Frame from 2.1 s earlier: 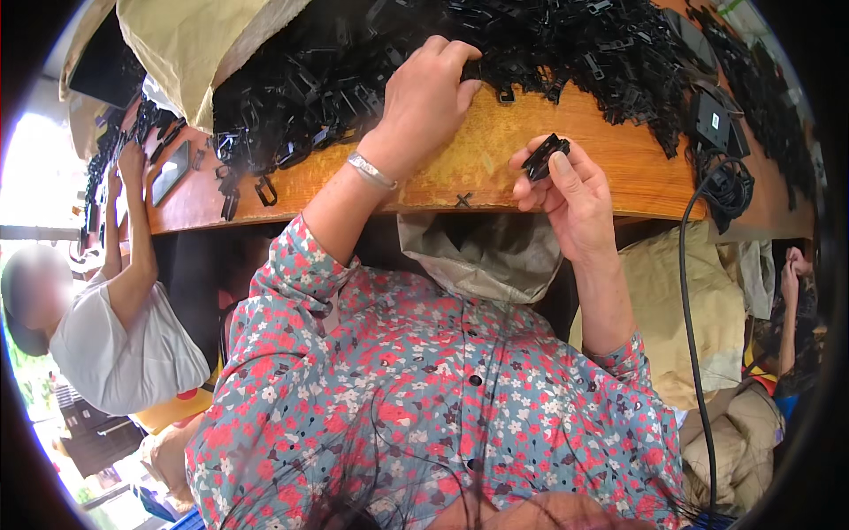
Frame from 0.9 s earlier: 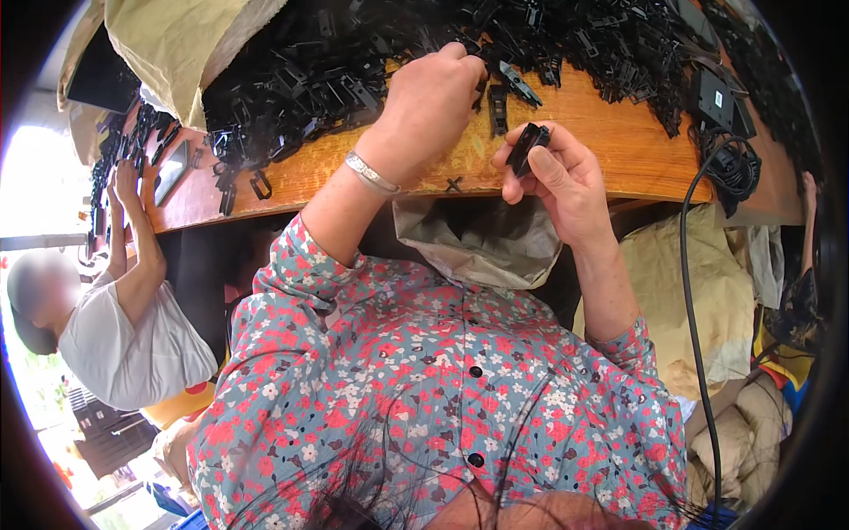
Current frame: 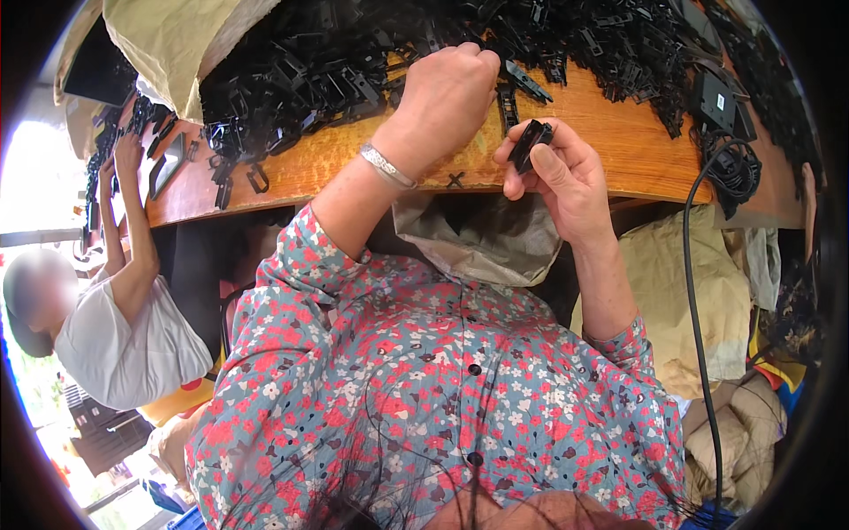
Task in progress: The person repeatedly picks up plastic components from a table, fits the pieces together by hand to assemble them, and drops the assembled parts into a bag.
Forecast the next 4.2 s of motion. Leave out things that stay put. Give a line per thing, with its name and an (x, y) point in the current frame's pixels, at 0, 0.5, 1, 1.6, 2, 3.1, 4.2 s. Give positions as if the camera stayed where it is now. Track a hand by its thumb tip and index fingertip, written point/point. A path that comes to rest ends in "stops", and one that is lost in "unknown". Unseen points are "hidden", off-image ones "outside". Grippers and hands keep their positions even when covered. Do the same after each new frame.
black plastic buckle base: (529, 144) (528, 144) (519, 137) (484, 142) (482, 138) (459, 151) (435, 210)
black plastic buckle lever: (487, 81) (491, 78) (474, 122) (471, 123) (467, 121) (446, 137) (421, 198)
left hand: (488, 88)/(486, 75) (486, 99)/(488, 62) (470, 129)/(470, 99) (465, 141)/(473, 106) (478, 150)/(471, 104) (416, 91)/(475, 100) (411, 128)/(442, 133)
right hand: (540, 146)/(516, 133) (536, 146)/(514, 134) (518, 140)/(506, 129) (473, 159)/(480, 143) (472, 154)/(489, 134) (457, 162)/(452, 162) (432, 236)/(424, 210)

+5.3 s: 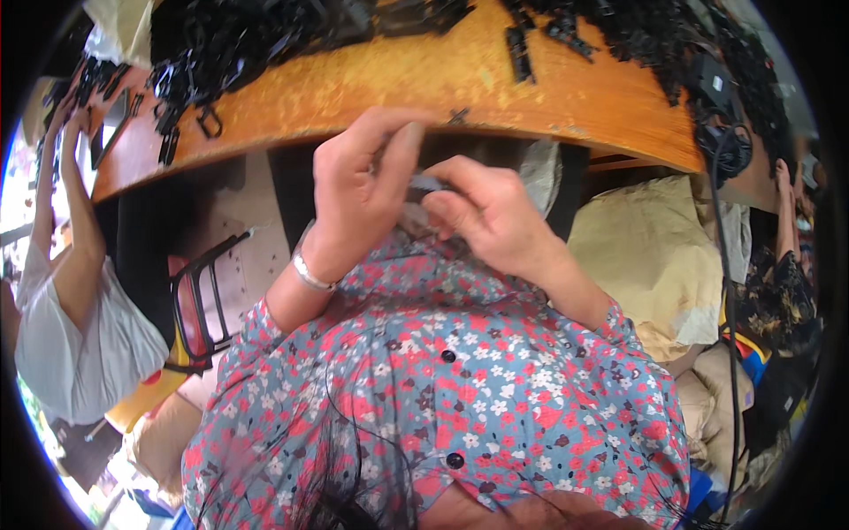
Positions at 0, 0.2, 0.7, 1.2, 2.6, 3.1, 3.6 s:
black plastic buckle base: (427, 183) (459, 174) hidden hidden hidden hidden hidden
black plastic buckle lever: (414, 180) (441, 170) hidden hidden hidden hidden hidden
left hand: (405, 127)/(423, 118) (415, 138)/(429, 126) (417, 254)/(391, 148) outside/(189, 505) outside/(117, 519) outside unknown
right hand: (423, 199)/(427, 191) (462, 191)/(462, 171) (508, 217)/(502, 189) outside (697, 497)/(683, 493) outside unknown

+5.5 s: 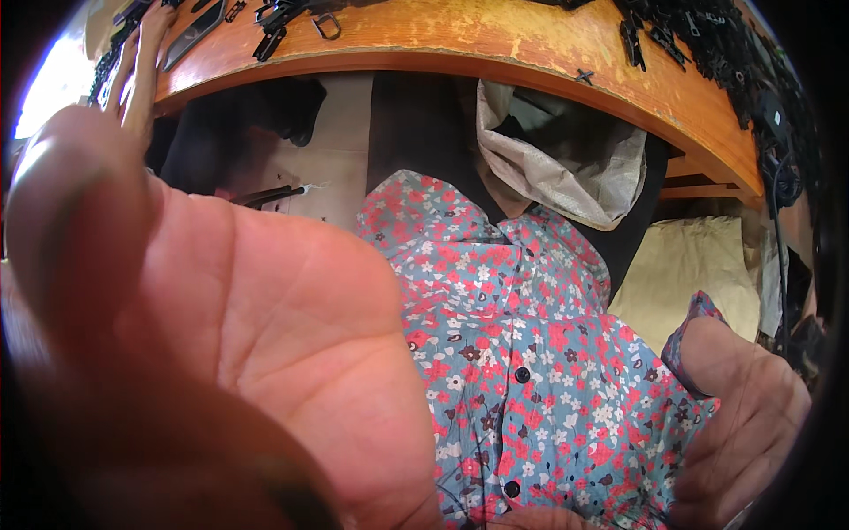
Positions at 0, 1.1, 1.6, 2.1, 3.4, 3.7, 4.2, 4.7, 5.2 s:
black plastic buckle frame: hidden hidden hidden hidden hidden hidden outside (550, 18) (538, 22)

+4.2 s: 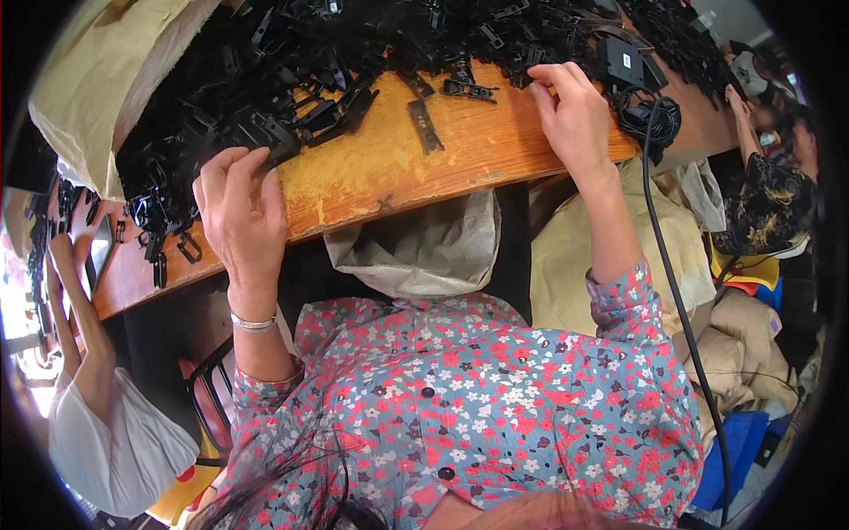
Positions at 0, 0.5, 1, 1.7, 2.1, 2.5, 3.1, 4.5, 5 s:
black plastic buckle frame: (269, 143) (335, 158) (332, 164) (321, 166) (303, 160) (327, 170) (370, 191) (446, 243) (427, 168)
small black plastic insert: hidden hidden (512, 107) (403, 171) (407, 176) (371, 177) (374, 176) hidden hidden
black plastic buckle lever: hidden hidden hidden hidden hidden hidden hidden (406, 111) (410, 150)
left hand: (267, 177)/(264, 156) (314, 181)/(320, 159) (308, 186)/(308, 163) (314, 182)/(306, 175) (291, 168)/(290, 147) (293, 165)/(320, 145) (344, 166)/(375, 161) (408, 129)/(393, 117) (406, 163)/(408, 133)
right hand: (534, 84)/(534, 77) (503, 96)/(497, 84) (506, 104)/(512, 102) (419, 183)/(421, 173) (421, 171)/(418, 162) (387, 161)/(377, 153) (382, 170)/(376, 164) (463, 235)/(441, 233) (432, 184)/(430, 159)

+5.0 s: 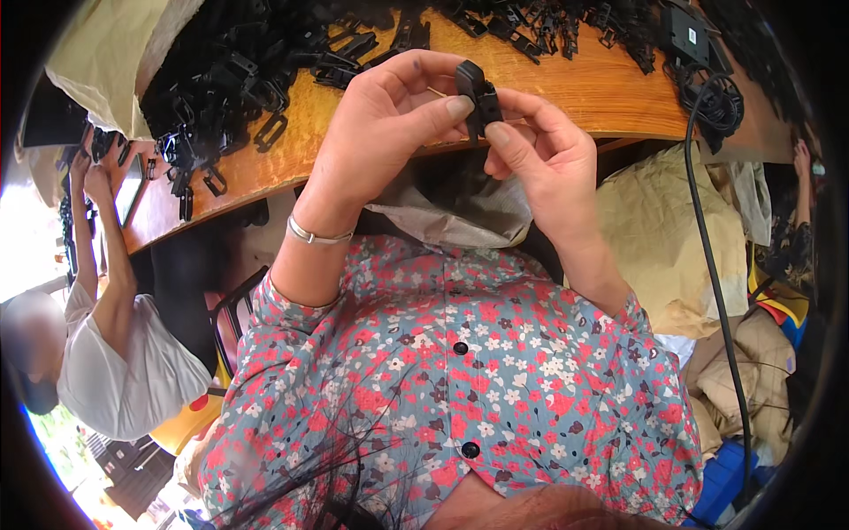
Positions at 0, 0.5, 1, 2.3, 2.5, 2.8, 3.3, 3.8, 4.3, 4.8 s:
black plastic buckle frame: (488, 109) (483, 109) (485, 124) (417, 221) (422, 214) hidden hidden hidden hidden hidden
black plastic buckle lever: (470, 86) (467, 91) (466, 107) (396, 213) (402, 209) hidden hidden hidden hidden hidden
black plastic buckle frame: hidden hidden hidden hidden hidden hidden (408, 92) (422, 95) (437, 100) (429, 100)
left hand: (465, 102)/(467, 66) (481, 123)/(474, 72) (468, 128)/(474, 88) (330, 134)/(387, 137) (341, 128)/(395, 133) (397, 119)/(396, 95) (397, 105)/(396, 87) (405, 103)/(411, 84) (421, 114)/(422, 102) (415, 108)/(418, 64)
right hand: (493, 128)/(492, 98) (471, 133)/(492, 110) (466, 132)/(481, 104) (416, 245)/(418, 221) (421, 239)/(429, 217) (470, 204)/(468, 177) (609, 87)/(607, 79) (605, 42)/(615, 44) (595, 79)/(600, 60) (601, 89)/(596, 74)

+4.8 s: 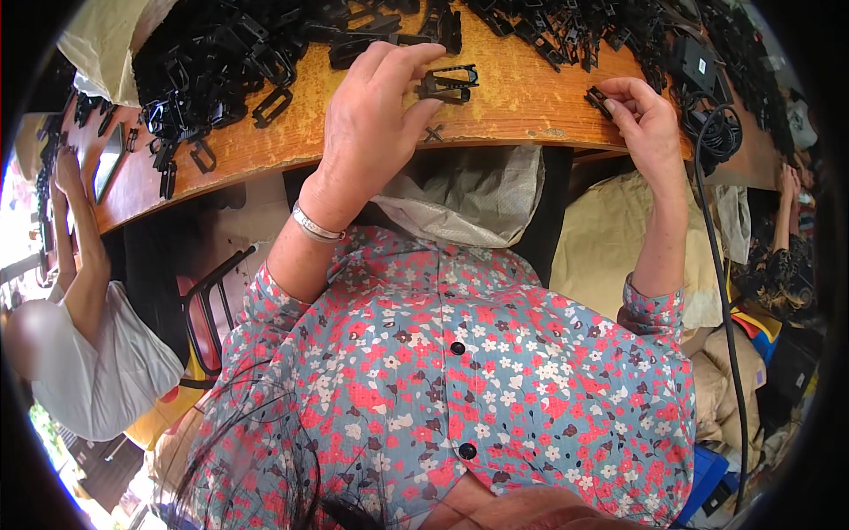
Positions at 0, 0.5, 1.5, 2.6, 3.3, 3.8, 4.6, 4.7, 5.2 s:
black plastic buckle frame: (444, 91) (446, 80) (454, 102) (460, 116) (511, 158) (501, 171) (493, 99) stops
black plastic buckle frame: (452, 76) (448, 67) (482, 62) (501, 40) stops
small black plastic insert: (600, 101) (593, 100) (484, 78) (467, 109) hidden hidden hidden hidden hidden
black plastic buckle lever: hidden hidden hidden hidden (481, 0) outside (476, 63) (474, 65) (478, 79)
left hand: (427, 98)/(438, 54) (441, 96)/(437, 43) (435, 114)/(447, 51) (449, 109)/(443, 81) (461, 15)/outside outside (471, 69)/(478, 47) (478, 82)/(481, 47) (480, 103)/(485, 55)
right hand: (607, 102)/(604, 87) (602, 103)/(602, 92) (495, 82)/(499, 74) (471, 112)/(483, 103) (537, 157)/(504, 157) (526, 167)/(498, 163) (490, 116)/(499, 87) (486, 115)/(501, 85) (478, 121)/(503, 90)

